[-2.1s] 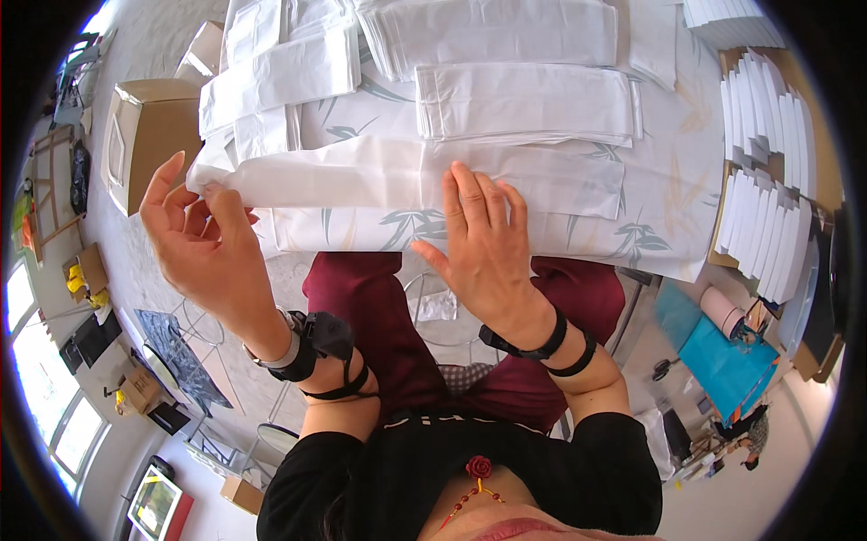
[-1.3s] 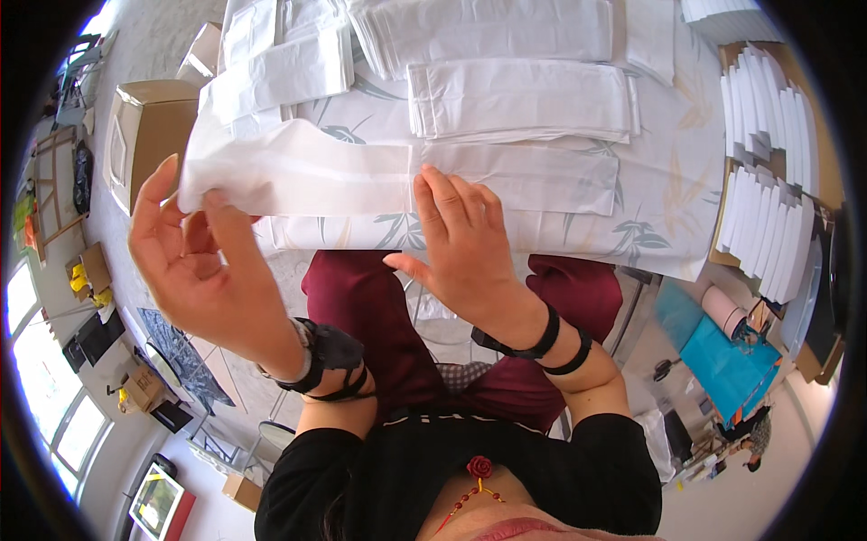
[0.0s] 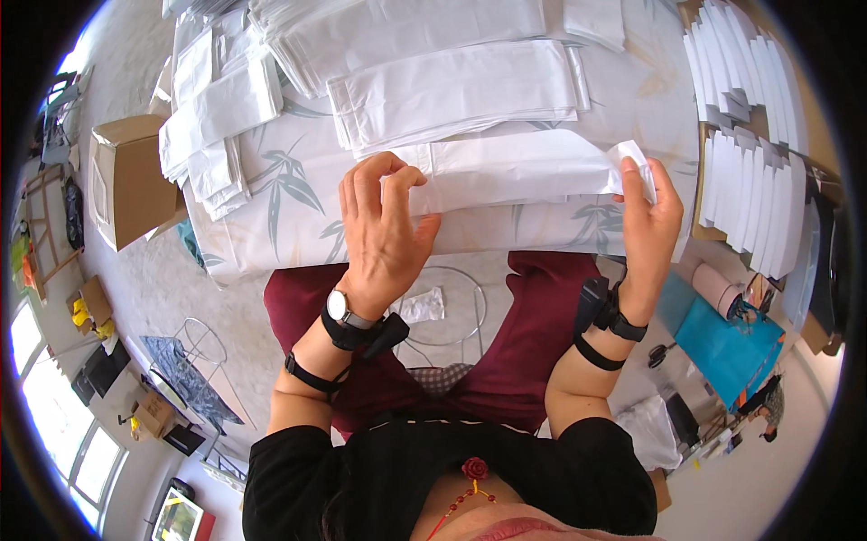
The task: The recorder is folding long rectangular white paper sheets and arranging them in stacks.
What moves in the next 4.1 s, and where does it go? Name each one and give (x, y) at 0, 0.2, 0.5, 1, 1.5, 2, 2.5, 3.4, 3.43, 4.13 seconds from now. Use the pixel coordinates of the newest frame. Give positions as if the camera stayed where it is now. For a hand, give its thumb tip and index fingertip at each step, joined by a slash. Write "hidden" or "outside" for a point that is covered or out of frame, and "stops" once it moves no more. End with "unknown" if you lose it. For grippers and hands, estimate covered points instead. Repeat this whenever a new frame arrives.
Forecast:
long white translucent sheet: (508, 168) (517, 169) (522, 170) (524, 170) (521, 170) (499, 173) (492, 170) (509, 158) (531, 166) (531, 166)
left hand: (423, 213)/(421, 176) (416, 215)/(425, 185) (417, 215)/(430, 185) (418, 213)/(433, 186) (416, 211)/(429, 185) (418, 209)/(429, 183) (425, 203)/(429, 174) (432, 257)/(433, 233) (431, 271)/(435, 248) (452, 332)/(449, 314)
right hand: (631, 162)/(628, 161) (625, 165)/(629, 167) (629, 167)/(636, 170) (632, 167)/(639, 170) (629, 165)/(638, 171) (519, 177)/(526, 155) (472, 179)/(472, 154) (505, 216)/(501, 185) (510, 231)/(509, 203) (523, 306)/(535, 292)

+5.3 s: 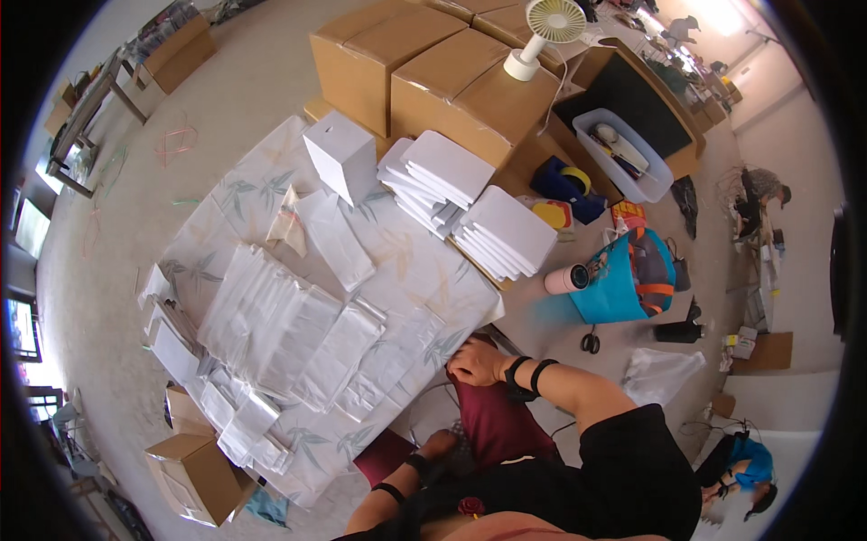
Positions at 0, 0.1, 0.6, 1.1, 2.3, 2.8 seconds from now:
left hand: (452, 447)/(453, 443) (451, 442)/(452, 441) (441, 427)/(432, 420) (457, 454)/(457, 450) (455, 453)/(445, 437) (456, 461)/(443, 448)
right hand: (455, 374)/(456, 372) (453, 372)/(456, 370) (437, 377)/(438, 374) (474, 397)/(463, 386) (523, 439)/(515, 433) (511, 451)/(507, 450)

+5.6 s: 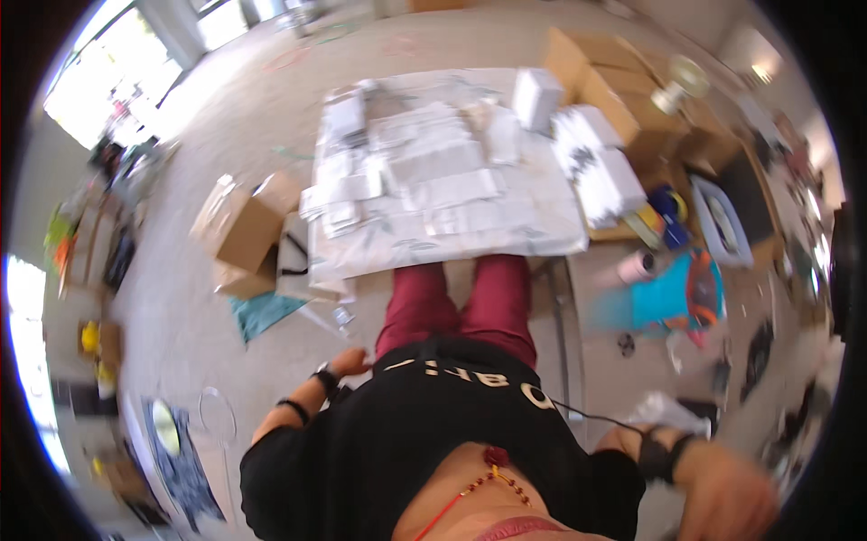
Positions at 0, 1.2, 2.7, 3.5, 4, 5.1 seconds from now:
left hand: (368, 365)/(362, 359) (331, 354)/(326, 357) (549, 303)/(569, 289) stops

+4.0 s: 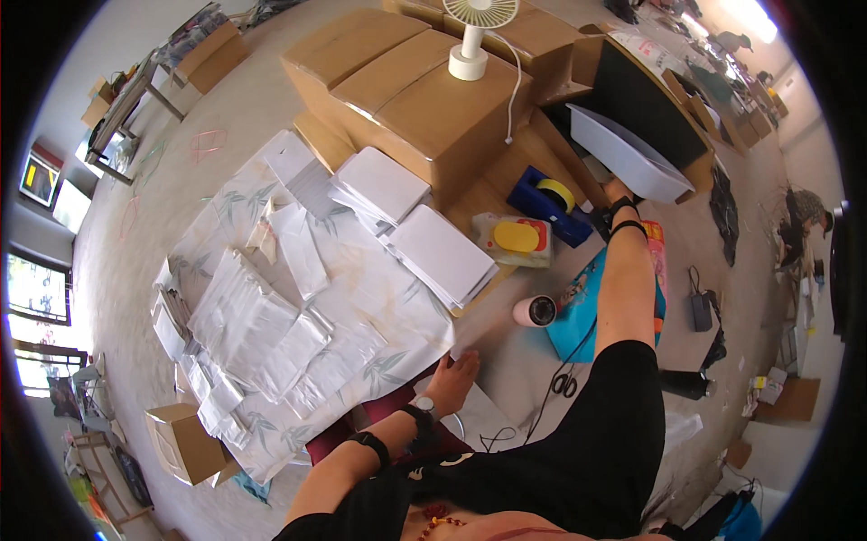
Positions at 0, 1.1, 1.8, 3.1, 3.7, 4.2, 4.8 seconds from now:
white power bank: hidden hidden hidden (465, 99) (457, 98) (454, 109) (437, 102)
left hand: (462, 387)/(475, 362) (461, 387)/(477, 363) (463, 382)/(477, 360) (441, 286)/(459, 260) (441, 113)/(453, 81) (430, 110)/(469, 89) (444, 131)/(426, 71)
right hand: (598, 175)/(614, 167) (601, 179)/(619, 172) (605, 169)/(641, 188) (466, 116)/(497, 93) (504, 130)/(524, 119) (485, 138)/(487, 137) (505, 132)/(500, 133)

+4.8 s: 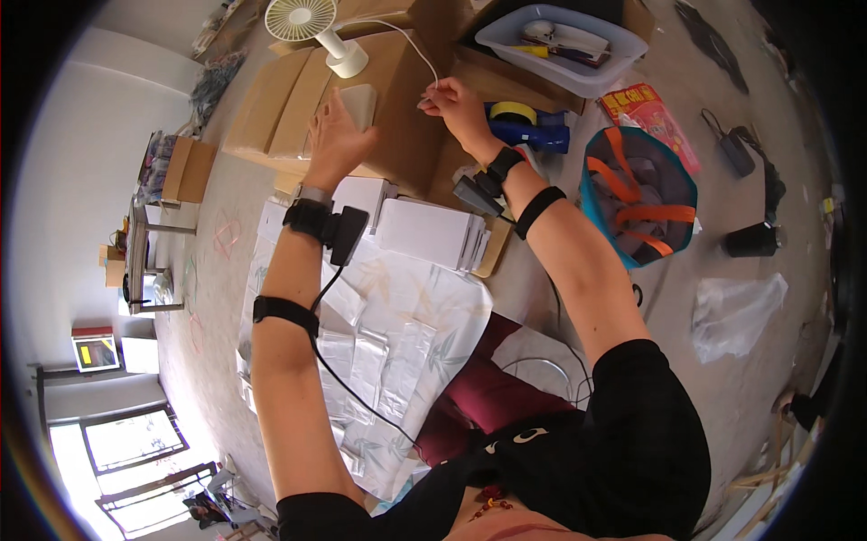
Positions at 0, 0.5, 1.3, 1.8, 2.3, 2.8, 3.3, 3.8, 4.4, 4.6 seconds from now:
white power bank: (356, 107) (379, 106) (361, 104) (361, 101) (363, 105) (362, 106) (364, 104) (364, 103) (363, 103) (375, 94)
white USB cable: (404, 34) (425, 40) (419, 39) (419, 38) (415, 36) (414, 35) (427, 27) (425, 26) (421, 22) (429, 20)
left hand: (377, 126)/(330, 89) (385, 135)/(365, 88) (364, 128)/(355, 82) (364, 126)/(353, 80) (366, 128)/(356, 81) (370, 130)/(359, 84) (370, 127)/(360, 83) (372, 129)/(362, 83) (370, 126)/(360, 80) (382, 118)/(372, 75)
right hand: (432, 91)/(430, 93) (414, 85)/(419, 82) (398, 79)/(404, 80) (397, 84)/(407, 85) (397, 85)/(403, 86) (398, 95)/(394, 89) (394, 89)/(398, 92) (390, 90)/(398, 94) (383, 93)/(392, 98) (402, 87)/(415, 90)

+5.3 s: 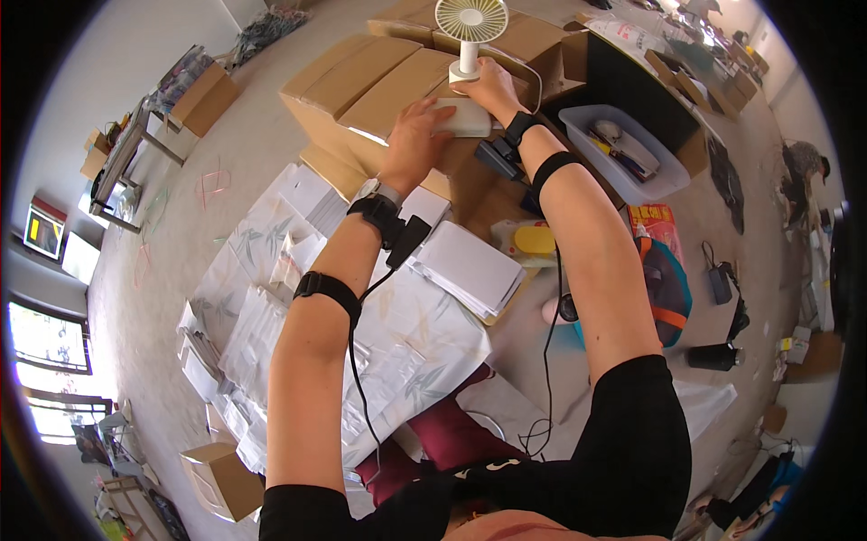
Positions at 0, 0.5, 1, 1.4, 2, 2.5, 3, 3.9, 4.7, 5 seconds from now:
long white translucent sheet: (383, 385) (383, 385) (383, 385) (383, 385) (383, 385) (383, 385) (383, 385) (383, 385) (383, 385) (363, 407)
white power bank: (465, 118) (472, 102) (452, 96) stops
small white desk fan: (470, 41) (480, 31) (463, 37) (470, 36) (453, 50) stops
left hand: (447, 135)/(451, 107) (459, 120)/(458, 93) (443, 110)/(421, 81) (432, 292)/(423, 246) (346, 461)/(336, 452) (335, 445)/(331, 442) (333, 442)/(328, 439) (332, 437)/(328, 436) (329, 444)/(325, 441) (345, 429)/(330, 430)
right hand: (448, 85)/(472, 67) (457, 73)/(482, 50) (444, 86)/(472, 60) (449, 84)/(476, 54) (495, 194)/(498, 163) (385, 420)/(385, 416) (392, 425)/(390, 411) (405, 416)/(393, 403) (397, 407)/(394, 396) (418, 357)/(415, 343)

